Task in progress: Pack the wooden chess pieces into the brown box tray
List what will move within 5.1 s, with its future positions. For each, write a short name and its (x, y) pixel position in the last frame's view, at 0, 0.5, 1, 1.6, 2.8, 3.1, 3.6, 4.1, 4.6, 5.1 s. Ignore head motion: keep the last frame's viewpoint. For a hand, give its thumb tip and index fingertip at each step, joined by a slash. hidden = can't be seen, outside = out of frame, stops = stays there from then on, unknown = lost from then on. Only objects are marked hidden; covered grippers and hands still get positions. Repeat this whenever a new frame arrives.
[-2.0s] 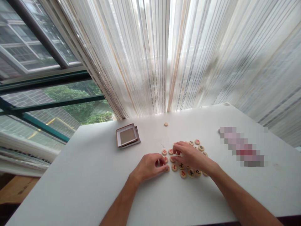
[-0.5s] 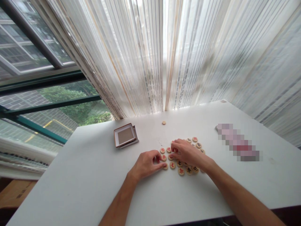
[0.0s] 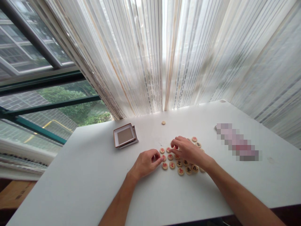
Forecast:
wooden chess piece with red character: (163, 123) (163, 123) (163, 123) (163, 124) (161, 150) (160, 151) (161, 150) (162, 151) stops
left hand: (163, 159)/(159, 161) (163, 158)/(160, 160) (159, 152)/(160, 151) (158, 151)/(159, 151) (162, 153)/(161, 151) (162, 154)/(161, 153) (162, 153)/(162, 153) (161, 151)/(163, 152) (163, 152)/(163, 149) (162, 151)/(162, 149)
right hand: (171, 150)/(173, 150) (171, 146)/(173, 147) (169, 131)/(167, 128) (162, 126)/(161, 123) (165, 156)/(160, 153) (164, 157)/(158, 154) (166, 153)/(159, 152) (164, 156)/(158, 150) (164, 156)/(163, 151) (164, 156)/(163, 150)

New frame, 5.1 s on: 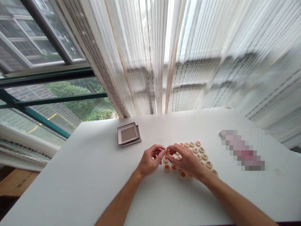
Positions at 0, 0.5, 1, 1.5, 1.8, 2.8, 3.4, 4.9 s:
left hand: (165, 152)/(165, 150) (167, 154)/(163, 151) (165, 151)/(165, 149) (166, 153)/(165, 148) (169, 157)/(168, 152) (167, 154)/(165, 151) (166, 152)/(167, 151) (170, 157)/(168, 151)

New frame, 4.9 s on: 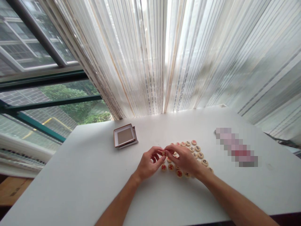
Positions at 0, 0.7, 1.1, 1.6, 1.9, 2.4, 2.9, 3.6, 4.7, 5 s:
wooden chess piece with red character: (164, 153) (162, 154) (162, 154) (163, 153) (161, 152) (162, 152) (162, 151) (161, 152) (155, 157) (156, 159)
left hand: (166, 157)/(164, 151) (163, 153)/(162, 152) (164, 154)/(162, 153) (163, 154)/(162, 151) (163, 154)/(161, 152) (161, 152)/(162, 150) (163, 154)/(162, 148) (161, 151)/(162, 150) (158, 156)/(156, 157) (157, 156)/(155, 157)
right hand: (167, 153)/(164, 153) (164, 158)/(162, 154) (164, 159)/(162, 156) (165, 158)/(161, 153) (165, 157)/(158, 152) (164, 157)/(160, 152) (166, 155)/(159, 149) (164, 157)/(159, 151) (166, 154)/(162, 151) (166, 155)/(161, 153)

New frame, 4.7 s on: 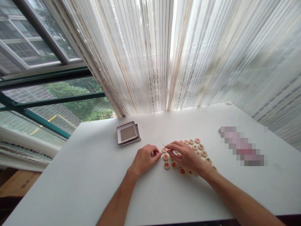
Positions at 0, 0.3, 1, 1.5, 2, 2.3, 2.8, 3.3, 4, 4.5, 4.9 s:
brown box lid: (127, 132) (127, 132) (127, 133) (129, 133) (159, 134) (169, 137) (170, 141) (155, 131) (159, 130) (163, 125) (168, 124)
left hand: (161, 154)/(159, 155) (160, 154)/(158, 155) (139, 138)/(138, 136) (137, 139)/(139, 137) (162, 152)/(168, 147) (166, 154)/(168, 148) (164, 155)/(158, 140) (149, 144)/(150, 142) (152, 143)/(153, 138) (159, 137)/(162, 134) (166, 133)/(168, 132)
right hand: (169, 152)/(165, 149) (169, 153)/(164, 151) (170, 150)/(166, 148) (172, 148)/(167, 146) (173, 145)/(171, 132) (176, 141)/(173, 133) (179, 136)/(174, 133) (180, 137)/(177, 126) (179, 136)/(178, 126) (195, 121)/(193, 121) (200, 125)/(196, 127)

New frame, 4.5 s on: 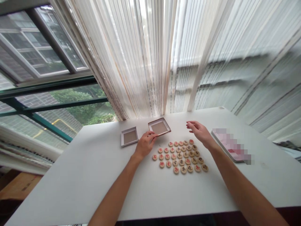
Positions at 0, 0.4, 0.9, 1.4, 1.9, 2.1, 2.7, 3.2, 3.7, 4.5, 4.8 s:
white box tray with brown bottom: (129, 137) (129, 137) (129, 137) (129, 137) (130, 137) (130, 136) (144, 134) (161, 164) (159, 188) (161, 194) (161, 194)
left hand: (155, 138)/(158, 135) (162, 135)/(164, 134) (160, 136)/(163, 135) (158, 132)/(160, 129) (130, 137)/(126, 131) (131, 143)/(127, 139) (137, 142)/(132, 144) (153, 180)/(151, 182) (149, 185)/(142, 168) (151, 178)/(152, 175) (152, 193)/(151, 177)
right hand: (188, 123)/(186, 123) (192, 127)/(190, 129) (191, 127)/(189, 130) (191, 127)/(189, 130) (191, 127)/(189, 130) (191, 127)/(189, 130) (192, 127)/(190, 129) (176, 183)/(174, 159) (174, 191)/(172, 175) (173, 189)/(169, 187) (202, 176)/(199, 172)

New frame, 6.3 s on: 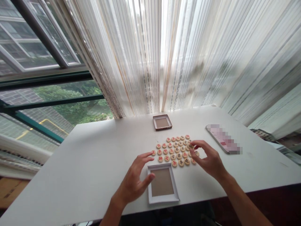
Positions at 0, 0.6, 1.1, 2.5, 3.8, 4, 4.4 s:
wooden chess piece with black character: (190, 146) (161, 143) (159, 146) (165, 140) (162, 142) (163, 143) (162, 146)
left hand: (154, 174)/(155, 160) (156, 143)/(156, 141) (159, 147)/(159, 144) (154, 169)/(153, 166) (153, 167)/(153, 165) stops
right hand: (192, 151)/(190, 145) (163, 146)/(160, 141) (162, 149)/(159, 144) (164, 144)/(164, 138) (163, 146)/(162, 141) (163, 146)/(163, 142) (162, 147)/(162, 145)

